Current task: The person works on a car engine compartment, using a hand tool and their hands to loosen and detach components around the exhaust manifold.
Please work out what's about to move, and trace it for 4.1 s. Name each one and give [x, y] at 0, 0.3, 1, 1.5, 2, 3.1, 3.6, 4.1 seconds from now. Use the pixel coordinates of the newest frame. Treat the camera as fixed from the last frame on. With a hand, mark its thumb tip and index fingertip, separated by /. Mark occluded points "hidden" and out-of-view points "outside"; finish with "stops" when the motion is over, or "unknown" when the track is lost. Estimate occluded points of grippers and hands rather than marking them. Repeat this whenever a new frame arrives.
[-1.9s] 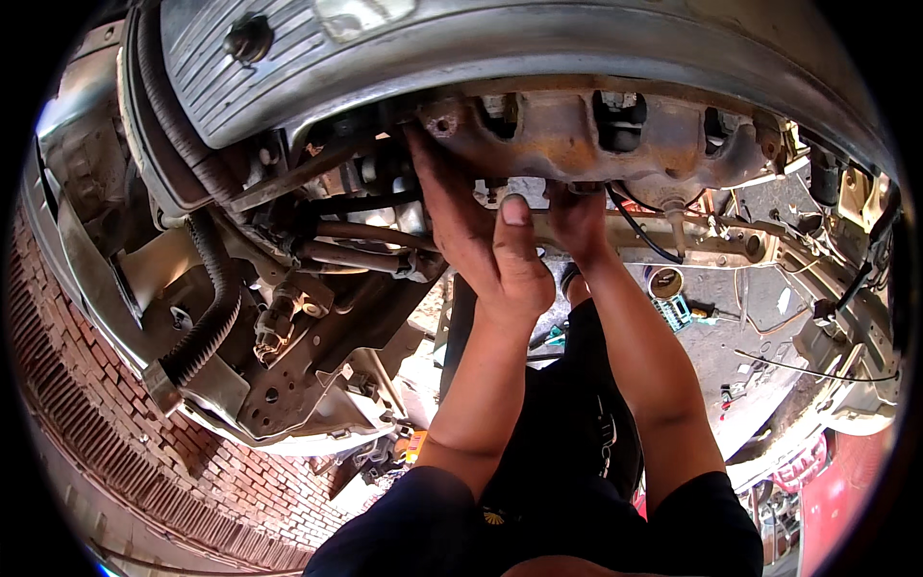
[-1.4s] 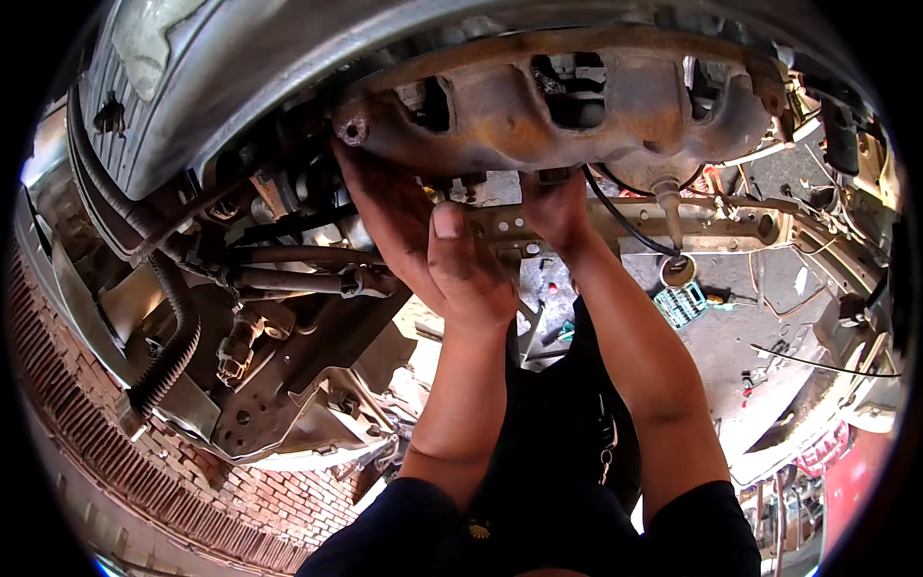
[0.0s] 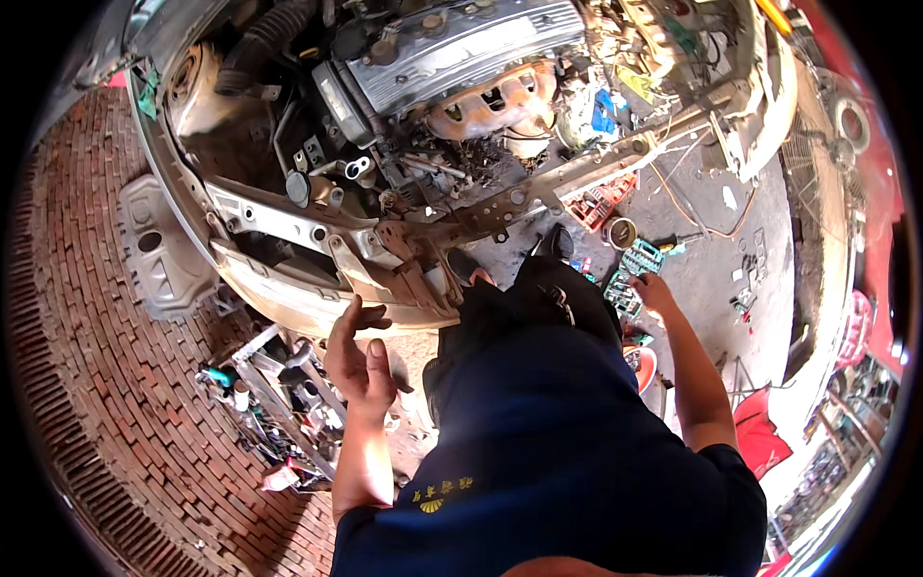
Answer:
metal wrench: [629, 281] [641, 299] [658, 288] [640, 292] [452, 146] hidden [433, 137] hidden
left hand: [381, 339]/[359, 296] [407, 353]/[397, 321] [498, 347]/[490, 323] [378, 273]/[373, 241] [314, 273]/[293, 247] [320, 272]/[304, 248] stops
right hand: [634, 279]/[636, 286] [645, 303]/[651, 312] [661, 299]/[658, 308] [642, 312]/[635, 318] [468, 151]/[462, 161] [400, 152]/[413, 171] [439, 135]/[436, 148] [424, 133]/[420, 139]

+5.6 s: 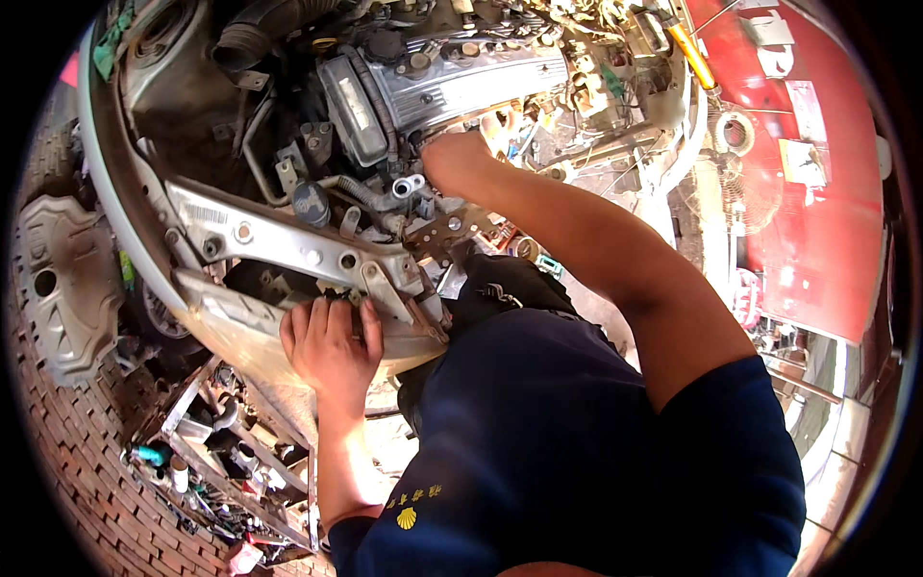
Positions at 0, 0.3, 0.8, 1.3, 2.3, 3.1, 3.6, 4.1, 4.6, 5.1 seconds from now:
metal wrench: hidden hidden [475, 202] [423, 181] hidden hidden hidden hidden hidden hidden
left hand: [360, 303]/[347, 324] [353, 298]/[340, 315] [407, 302]/[394, 296] [457, 180]/[423, 177] [437, 165]/[395, 155] [439, 159]/[396, 156] [438, 162]/[395, 159] [441, 159]/[397, 157] [448, 157]/[394, 159] [447, 156]/[396, 156]
right hand: [441, 174]/[440, 170] [449, 170]/[442, 164] [491, 207]/[493, 207] [430, 189]/[426, 184] [439, 180]/[431, 170] [433, 191]/[426, 181] [433, 189]/[426, 182] stops

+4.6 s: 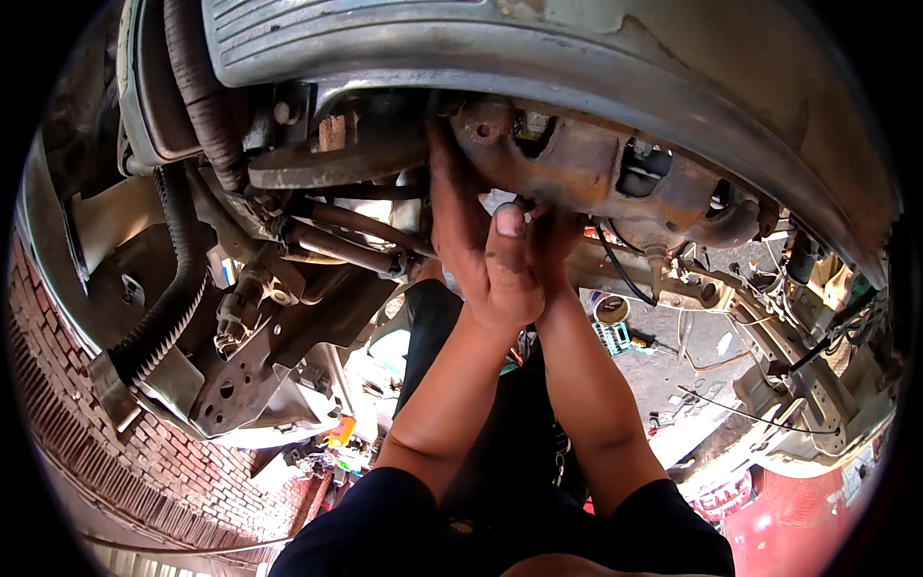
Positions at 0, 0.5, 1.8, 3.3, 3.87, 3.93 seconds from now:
left hand: [518, 214]/[426, 121] [514, 215]/[432, 116] [537, 252]/[444, 129] [535, 217]/[442, 131] [455, 163]/[496, 106] [462, 155]/[500, 103]
right hand: [525, 200]/[516, 186] [527, 193]/[521, 178] [533, 205]/[536, 186] [535, 187]/[536, 161] [552, 176]/[558, 157] [551, 178]/[557, 156]

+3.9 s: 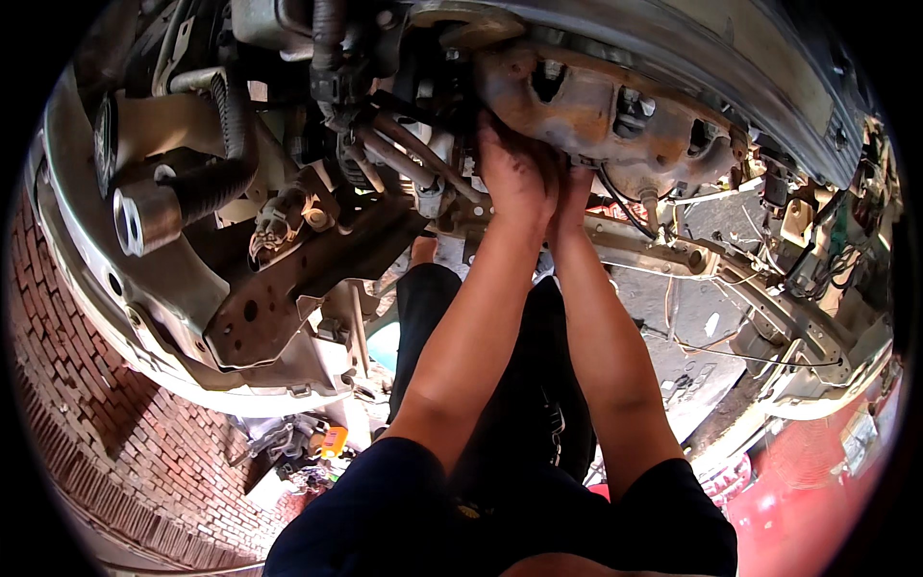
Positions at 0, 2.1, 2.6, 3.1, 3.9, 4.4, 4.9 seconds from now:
left hand: [477, 112]/[506, 72] [497, 129]/[502, 104] [523, 102]/[515, 87] [522, 107]/[510, 91] [492, 146]/[495, 99] [517, 319]/[500, 262] [314, 411]/[311, 397]

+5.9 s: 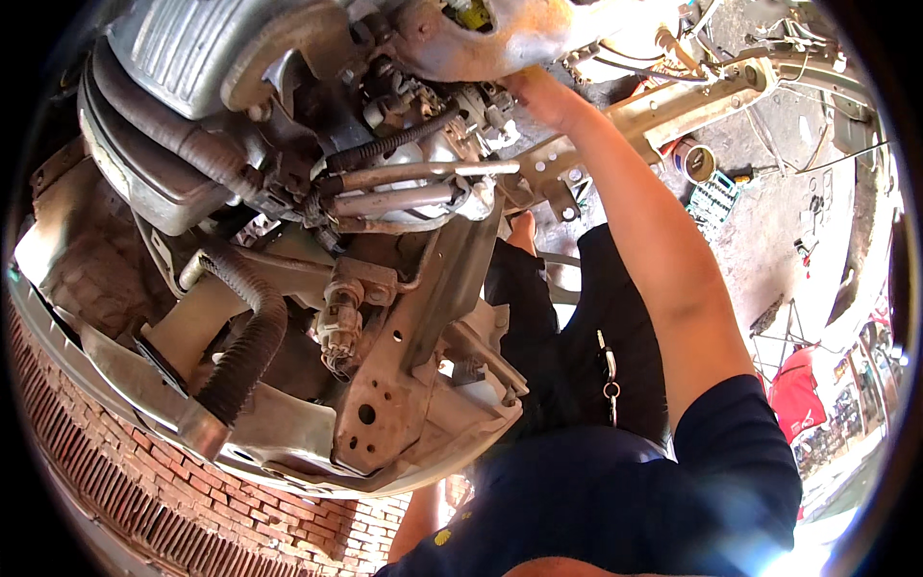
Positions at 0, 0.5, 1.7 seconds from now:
left hand: [452, 432]/[451, 428] [447, 436]/[449, 435] [272, 543]/[215, 514]
right hand: [494, 80]/[483, 70] [505, 90]/[486, 76] [585, 190]/[590, 188]

